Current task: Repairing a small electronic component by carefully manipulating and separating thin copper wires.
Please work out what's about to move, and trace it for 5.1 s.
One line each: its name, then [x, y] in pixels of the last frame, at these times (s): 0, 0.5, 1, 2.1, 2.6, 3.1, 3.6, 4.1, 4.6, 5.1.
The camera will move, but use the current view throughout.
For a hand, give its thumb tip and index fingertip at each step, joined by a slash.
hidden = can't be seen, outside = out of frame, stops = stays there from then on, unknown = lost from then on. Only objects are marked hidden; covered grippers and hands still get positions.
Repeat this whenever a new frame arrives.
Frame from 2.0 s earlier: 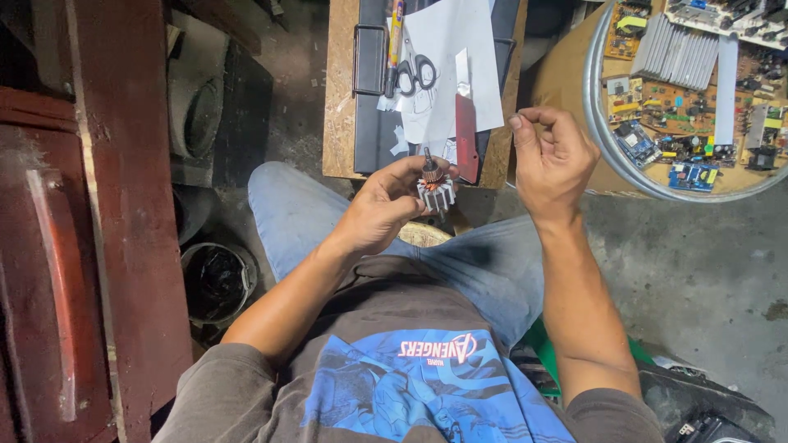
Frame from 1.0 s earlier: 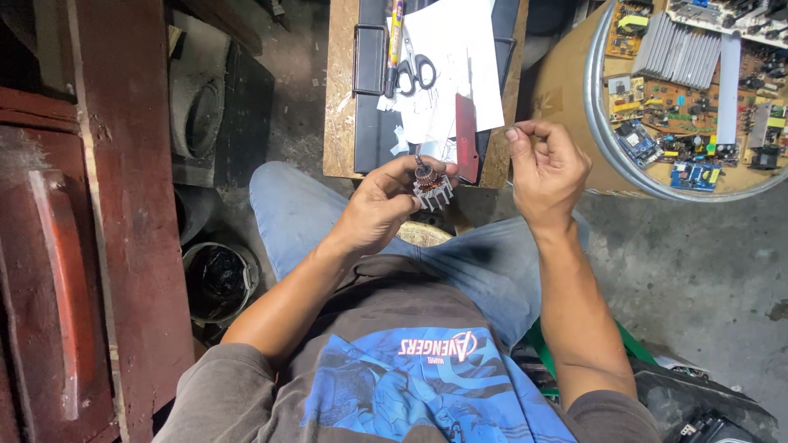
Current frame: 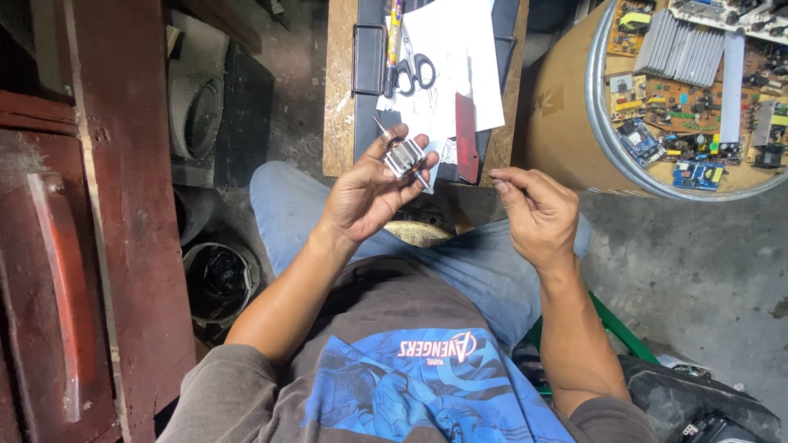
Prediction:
small motor armature with copper windings: [404, 158] [405, 165] [403, 151] [421, 173] [424, 176] [426, 177] stops
left hand: [392, 179]/[404, 130] [393, 186]/[410, 136] [392, 174]/[407, 124] [419, 174]/[414, 160] [422, 181]/[423, 162] [422, 183]/[424, 163] [431, 198]/[431, 162] [420, 202]/[436, 154] stops
right hand: [499, 178]/[492, 174] [511, 180]/[506, 178] [477, 213]/[467, 209] [452, 155]/[445, 157] [456, 133]/[453, 133] [459, 136]/[453, 136] [449, 137]/[447, 136] [463, 151]/[471, 149] [470, 156]/[477, 154] [472, 159]/[480, 155]

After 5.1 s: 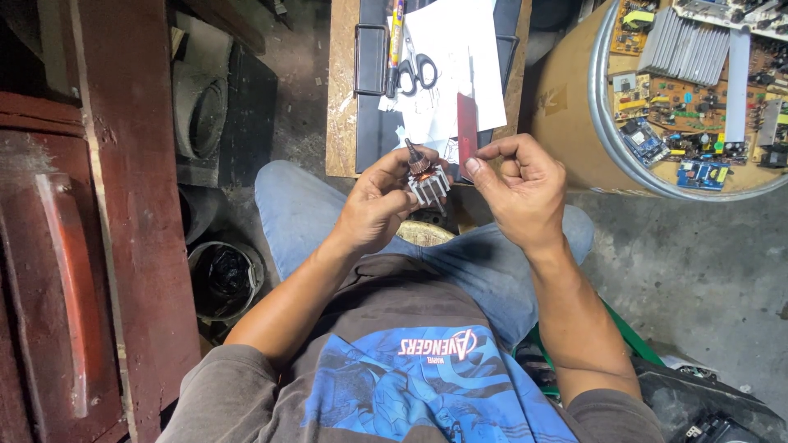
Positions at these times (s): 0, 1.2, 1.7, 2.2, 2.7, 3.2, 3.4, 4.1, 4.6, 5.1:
small motor armature with copper windings: [427, 183] [430, 187] [429, 188] [426, 187] [421, 178] [420, 171] [421, 169] [406, 164] [408, 168] [417, 169]
left hand: [419, 203]/[435, 155] [419, 205]/[441, 162] [419, 210]/[440, 167] [420, 204]/[436, 164] [406, 197]/[426, 148] [405, 191]/[430, 143] [406, 189]/[431, 143] [394, 184]/[413, 136] [394, 189]/[415, 140] [403, 189]/[425, 144]
right hand: [474, 159]/[482, 155] [476, 157]/[483, 155] [476, 159]/[482, 156] [472, 162]/[479, 160] [462, 186]/[455, 182] [457, 201]/[448, 195] [455, 204]/[446, 198] outside outside [534, 291]/[559, 309]

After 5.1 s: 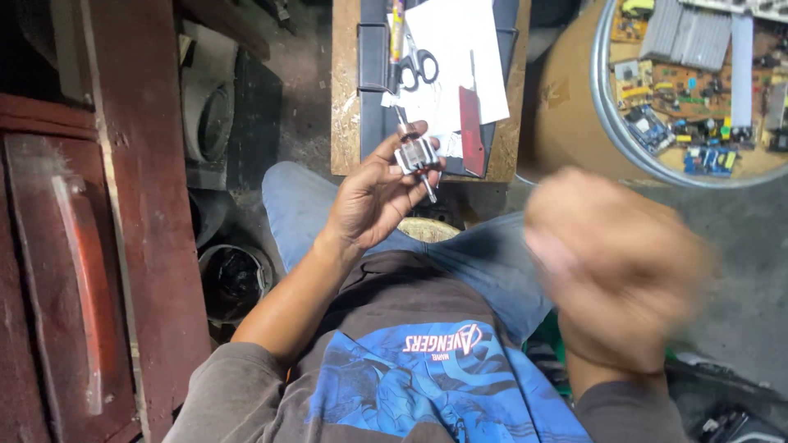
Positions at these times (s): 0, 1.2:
right hand: [536, 252]/[562, 267] [437, 190]/[438, 165]

